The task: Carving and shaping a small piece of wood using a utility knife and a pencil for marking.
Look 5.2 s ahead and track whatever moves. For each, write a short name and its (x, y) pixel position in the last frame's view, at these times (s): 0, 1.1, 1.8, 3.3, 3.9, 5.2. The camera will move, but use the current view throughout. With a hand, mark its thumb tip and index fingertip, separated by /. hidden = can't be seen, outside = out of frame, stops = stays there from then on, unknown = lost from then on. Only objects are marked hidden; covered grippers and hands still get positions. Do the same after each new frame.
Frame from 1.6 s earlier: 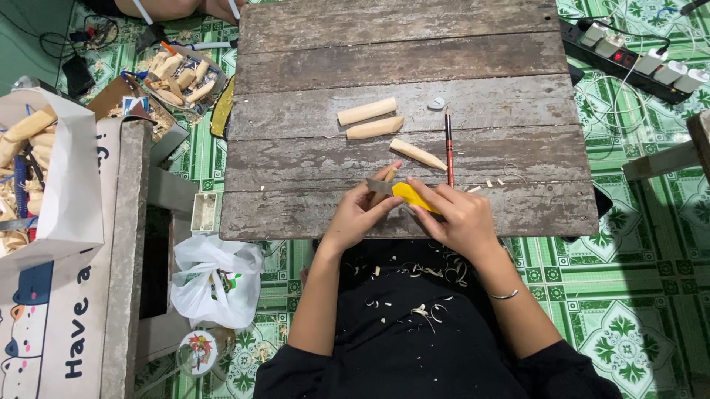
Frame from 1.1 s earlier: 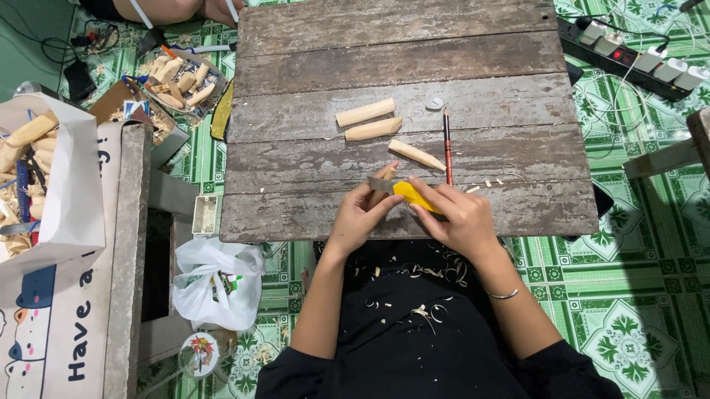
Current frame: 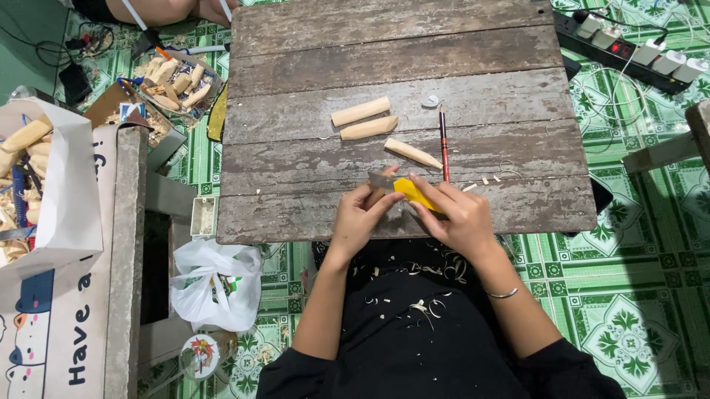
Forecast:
yellow utility knife: (415, 194) (475, 150) (485, 151) stops
red and black pencil: (444, 147) (444, 147) (444, 147) (447, 208) stops
left hand: (408, 194)/(404, 179) (388, 192)/(393, 167) (398, 197)/(400, 179) (380, 191)/(387, 179) stops
right hand: (417, 204)/(413, 181) (468, 155)/(481, 137) (450, 142)/(451, 147) (402, 190)/(406, 190) stops

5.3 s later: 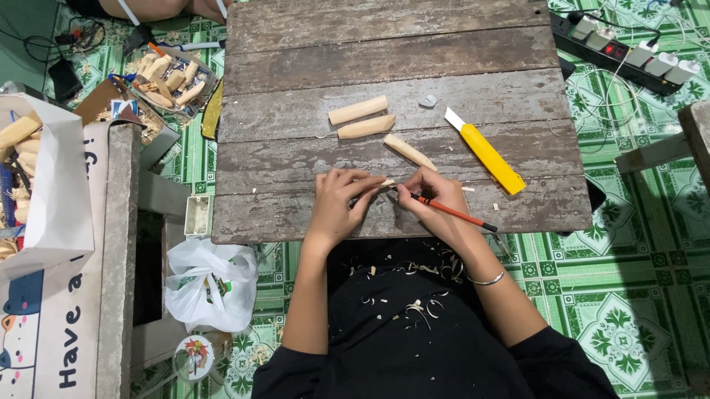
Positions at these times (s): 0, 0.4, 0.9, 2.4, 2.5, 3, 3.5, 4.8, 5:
red and black pencil: (446, 209) (446, 209) (445, 209) (459, 202) (450, 210) stops
right hand: (398, 191)/(403, 192) (399, 189)/(404, 192) (399, 190)/(403, 192) (422, 165)/(423, 156) (402, 178)/(406, 165) (395, 194)/(396, 185) stops

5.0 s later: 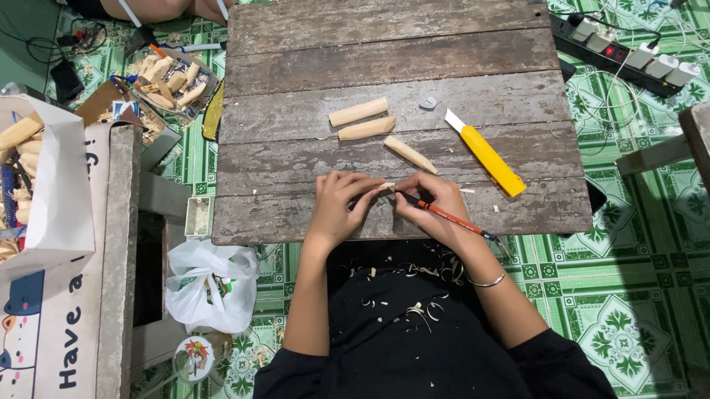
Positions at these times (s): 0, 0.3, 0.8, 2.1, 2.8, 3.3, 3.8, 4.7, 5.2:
slim carved wooden stick: (369, 193) (369, 193) (370, 192) (367, 182) (386, 193) stops
left hand: (378, 193)/(384, 184) (377, 192)/(384, 183) (378, 193)/(384, 183) (377, 196)/(381, 187) (380, 204)/(380, 190) (379, 208)/(380, 197) stops
right hand: (395, 197)/(396, 190) (394, 197)/(396, 191) (411, 176)/(407, 166) (393, 198)/(395, 191) (399, 206)/(400, 192) (390, 213)/(390, 204) stops

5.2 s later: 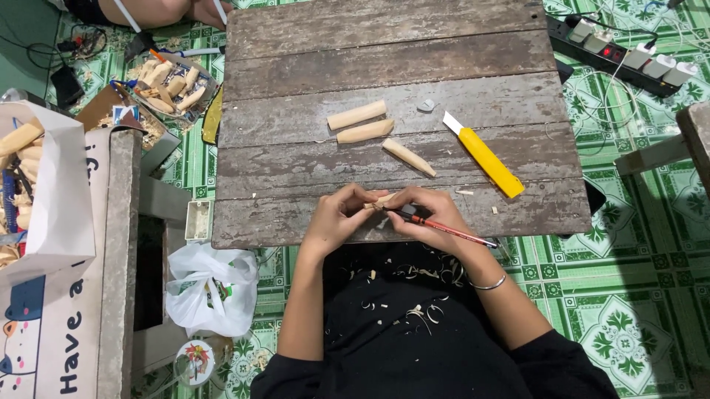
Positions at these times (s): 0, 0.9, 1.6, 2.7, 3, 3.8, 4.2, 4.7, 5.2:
red and black pencil: (442, 227) (442, 227) (494, 210) (465, 203) (456, 207) (455, 208) (454, 207) (449, 222) (432, 191)
slim carved wooden stick: (387, 199) (387, 199) (388, 191) (383, 182) (384, 184) (382, 184) (381, 184) (345, 161) (333, 160)
wooden piece with pointed tip: (409, 157) (409, 157) (409, 157) (409, 157) (409, 157) (410, 155) (411, 157) (404, 159) (394, 164)
left hand: (378, 212)/(378, 203) (378, 212)/(380, 203) (378, 203)/(373, 194) (372, 194)/(366, 186) (372, 195)/(367, 187) (371, 194)/(366, 186) (371, 195)/(366, 187) (339, 179)/(331, 175) (327, 175)/(316, 171)
right hand: (389, 216)/(389, 209) (389, 217)/(390, 211) (463, 160)/(466, 156) (433, 186)/(447, 168) (430, 187)/(446, 182) (434, 185)/(443, 183) (429, 184)/(442, 182) (430, 205)/(426, 200) (420, 169)/(416, 164)

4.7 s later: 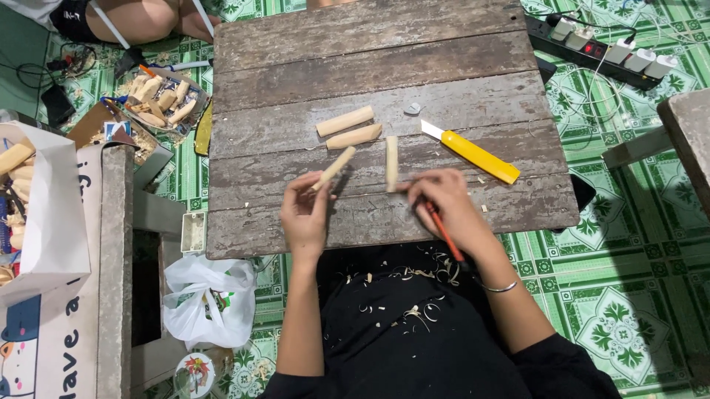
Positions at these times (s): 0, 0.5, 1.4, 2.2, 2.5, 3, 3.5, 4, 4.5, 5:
red and black pencil: (439, 223) (421, 193) (420, 196) (421, 193) (421, 193) (421, 190) (427, 189) (431, 184) stops
slim carved wooden stick: (334, 168) (322, 168) (332, 170) (339, 172) (340, 173) (358, 174) (370, 177) (368, 177) (360, 190) (359, 189)
wooden piece with pointed tip: (392, 163) (383, 169) (382, 171) (386, 168) (387, 167) (390, 166) (405, 152) stops
left hand: (329, 186)/(320, 182) (317, 182)/(306, 180) (325, 182)/(317, 179) (330, 185)/(325, 180) (332, 185)/(326, 181) (352, 198)/(339, 169) (358, 206)/(354, 173) (351, 201)/(375, 181) (365, 197)/(367, 187) (359, 196)/(367, 189)
right hand: (420, 207)/(415, 203) (408, 173)/(404, 167) (402, 175)/(405, 175) (404, 172)/(407, 173) (404, 172)/(407, 173) (407, 170)/(409, 170) (420, 161)/(420, 160) (424, 154)/(417, 142) (419, 159)/(413, 145) (424, 164)/(414, 149)

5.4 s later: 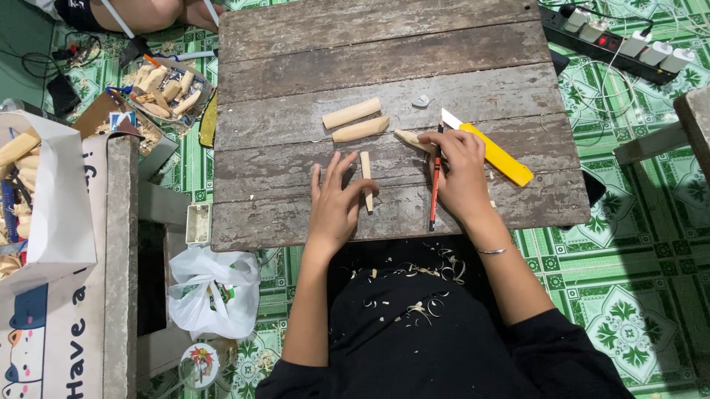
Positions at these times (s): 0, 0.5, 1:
red and black pencil: (436, 177) (448, 160) (447, 121)
right hand: (436, 158)/(423, 141) (438, 146)/(430, 137) (431, 149)/(436, 155)

